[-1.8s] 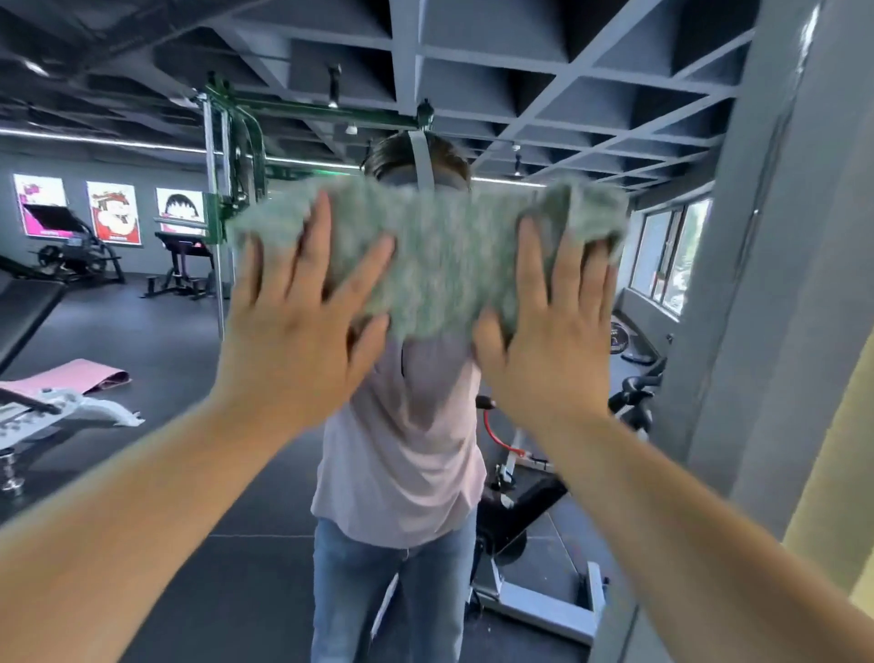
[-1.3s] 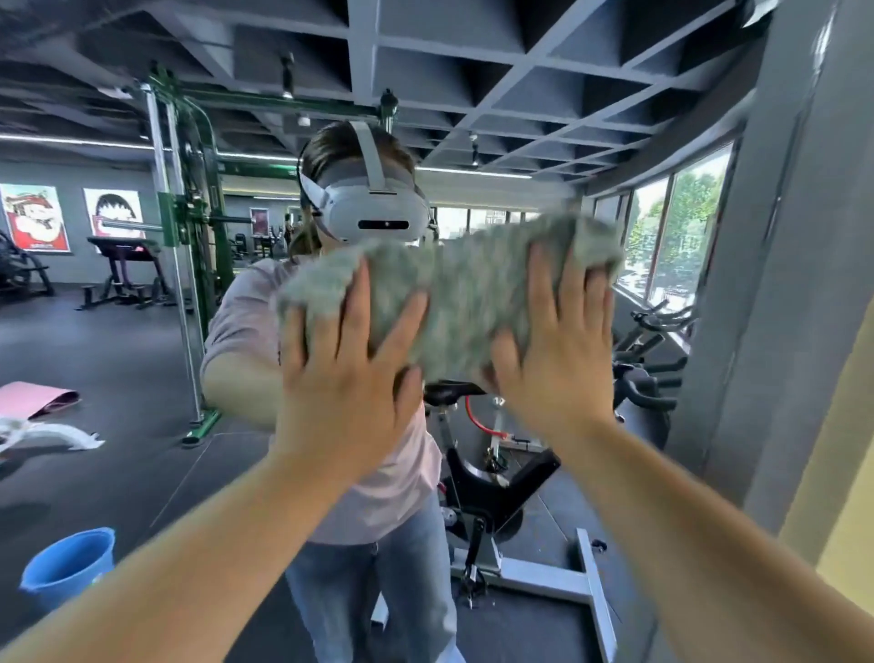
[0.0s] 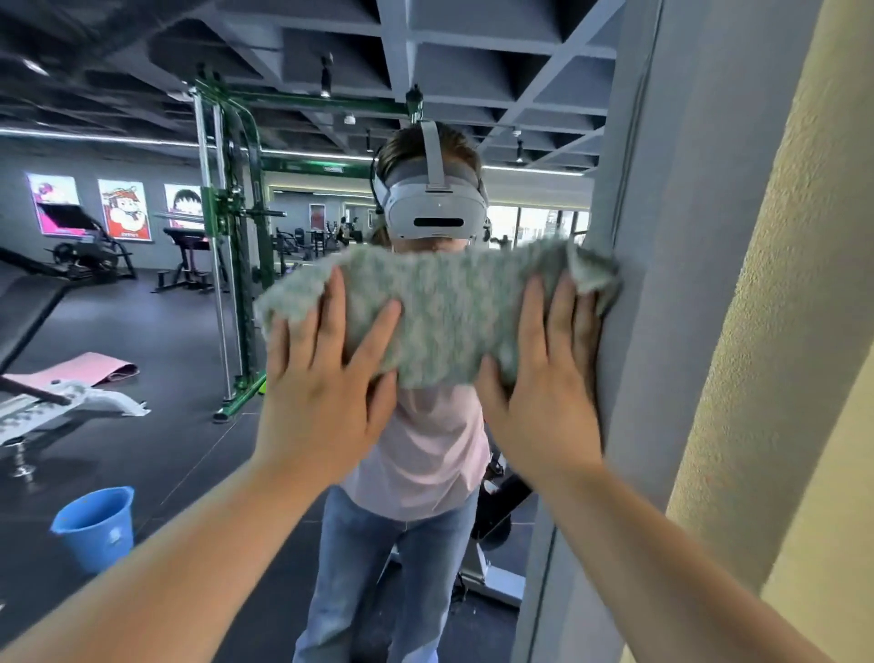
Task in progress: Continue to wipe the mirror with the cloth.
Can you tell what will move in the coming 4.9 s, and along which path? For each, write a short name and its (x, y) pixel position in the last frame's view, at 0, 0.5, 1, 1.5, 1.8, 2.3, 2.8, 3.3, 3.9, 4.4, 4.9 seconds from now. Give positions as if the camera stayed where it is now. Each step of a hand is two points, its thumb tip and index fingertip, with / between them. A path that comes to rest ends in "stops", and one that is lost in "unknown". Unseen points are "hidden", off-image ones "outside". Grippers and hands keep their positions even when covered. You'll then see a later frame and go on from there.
green and white cloth: (440, 314) (317, 369) (278, 358) (373, 392) (452, 294) (443, 302) (403, 302) (421, 394) (408, 460) (409, 507) (415, 564)
left hand: (392, 374)/(388, 304) (274, 409)/(273, 341) (223, 382)/(227, 315) (321, 429)/(327, 361) (407, 351)/(407, 276) (399, 354)/(394, 288) (365, 369)/(363, 297) (377, 441)/(388, 382) (374, 492)/(382, 445) (397, 560)/(410, 505) (395, 609)/(404, 557)
right hand: (483, 364)/(540, 285) (365, 403)/(409, 326) (320, 406)/(367, 338) (419, 431)/(467, 368) (501, 376)/(552, 311) (496, 358)/(549, 285) (460, 340)/(522, 282) (471, 416)/(537, 362) (456, 483)/(510, 440) (445, 524)/(497, 483) (444, 575)/(493, 539)

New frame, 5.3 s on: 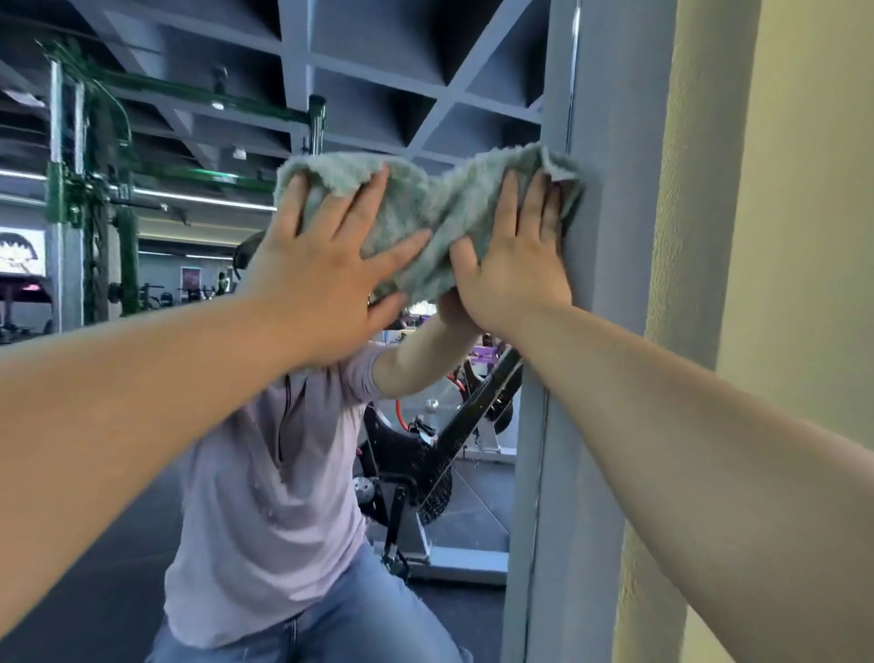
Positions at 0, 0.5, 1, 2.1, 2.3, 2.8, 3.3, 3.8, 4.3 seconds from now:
green and white cloth: (430, 226) (413, 307) (410, 373) (413, 500) (405, 609) outside outside outside outside
left hand: (415, 285)/(424, 216) (389, 365)/(397, 296) (390, 447)/(405, 376) (381, 564)/(396, 501) (370, 655)/(386, 588) outside/(367, 658) outside outside outside
right hand: (459, 237)/(515, 175) (451, 316)/(501, 249) (444, 394)/(495, 329) (437, 535)/(484, 460) (435, 645)/(486, 564) outside/(485, 609) outside/(485, 660) outside outside

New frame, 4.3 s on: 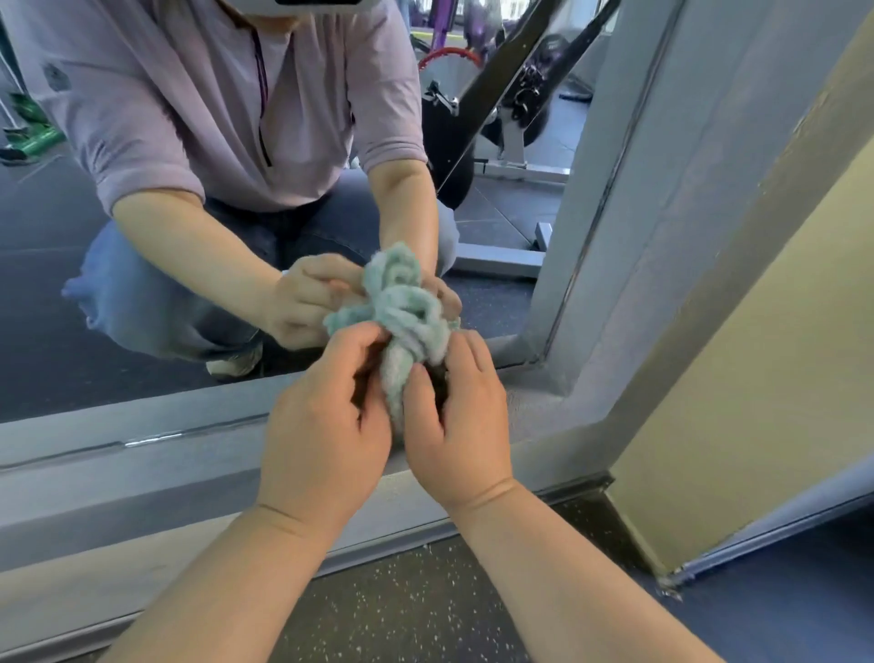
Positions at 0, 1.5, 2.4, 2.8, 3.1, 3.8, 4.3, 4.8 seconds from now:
green and white cloth: (407, 342) (358, 195) (162, 422) (316, 431) (401, 587) (467, 578) (416, 655) (403, 619)
left hand: (381, 368)/(396, 339) (73, 292)/(134, 302) outside (251, 474)/(276, 459) (363, 513)/(403, 552) (345, 520)/(433, 539) (396, 535)/(400, 554) (375, 629)/(386, 553)
right hand: (409, 366)/(407, 358) (374, 259)/(308, 173) (180, 461)/(132, 439) (321, 441)/(287, 372) (402, 548)/(393, 460) (486, 520)/(465, 546) (459, 580)/(476, 497) outside/(446, 573)

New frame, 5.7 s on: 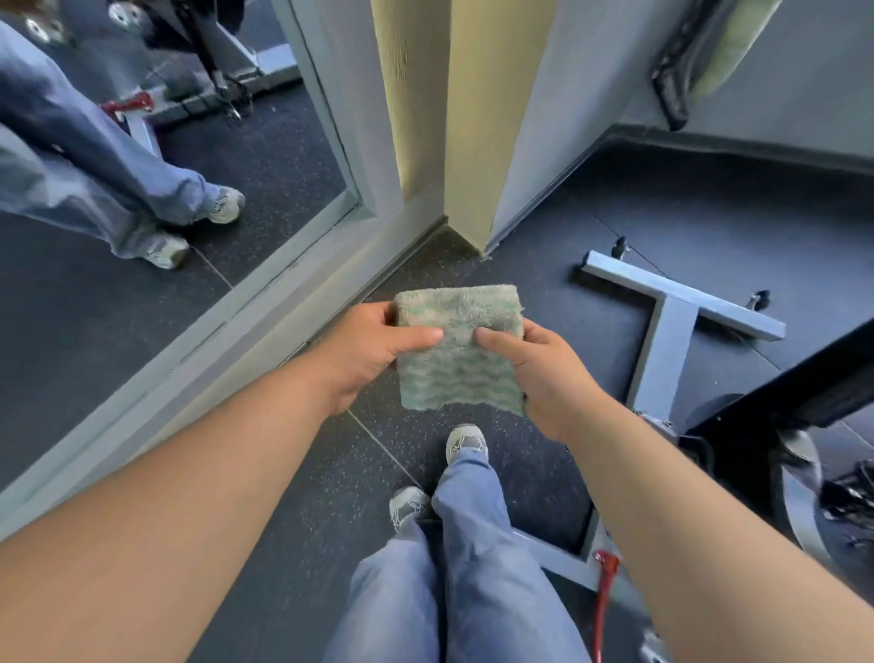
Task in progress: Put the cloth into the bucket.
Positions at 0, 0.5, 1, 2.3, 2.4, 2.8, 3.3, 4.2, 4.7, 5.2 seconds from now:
green and white cloth: (460, 349) (477, 300) (416, 385) outside outside outside outside outside outside outside
left hand: (443, 331)/(440, 317) (445, 287)/(426, 246) (371, 384)/(403, 358) outside outside outside outside outside outside outside
right hand: (474, 337)/(468, 327) (497, 276)/(496, 268) (448, 380)/(448, 361) outside outside outside outside outside outside outside

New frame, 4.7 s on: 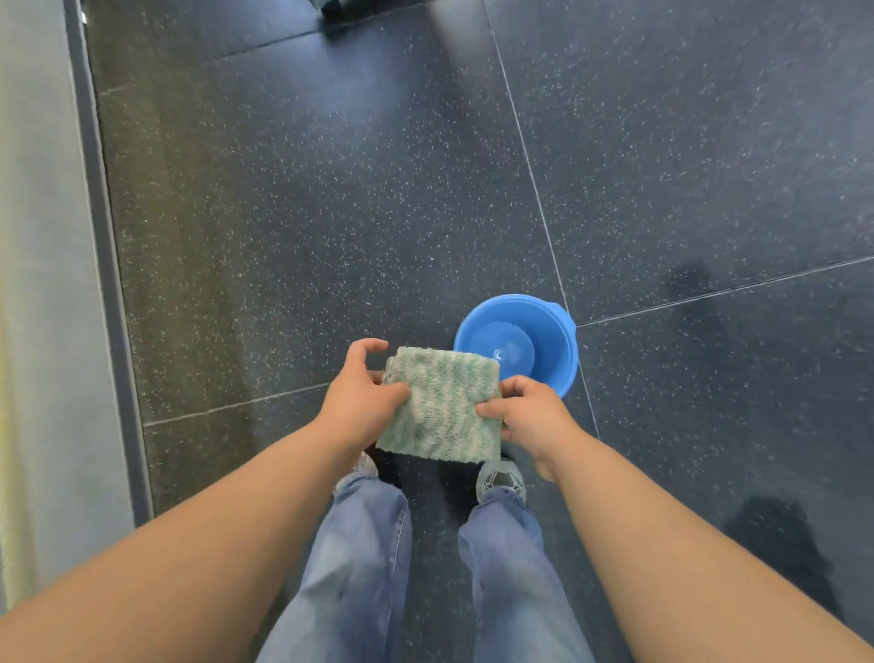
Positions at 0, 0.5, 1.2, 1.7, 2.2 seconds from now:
green and white cloth: (441, 405) (466, 379) (461, 371) stops
left hand: (408, 382)/(394, 345) (433, 372)/(429, 361) (433, 377)/(418, 364) (444, 457)/(444, 455) (500, 535)/(505, 540)
right hand: (478, 413)/(488, 402) (496, 373)/(496, 367) (500, 366)/(501, 357) (544, 478)/(542, 466) (543, 577)/(548, 557)

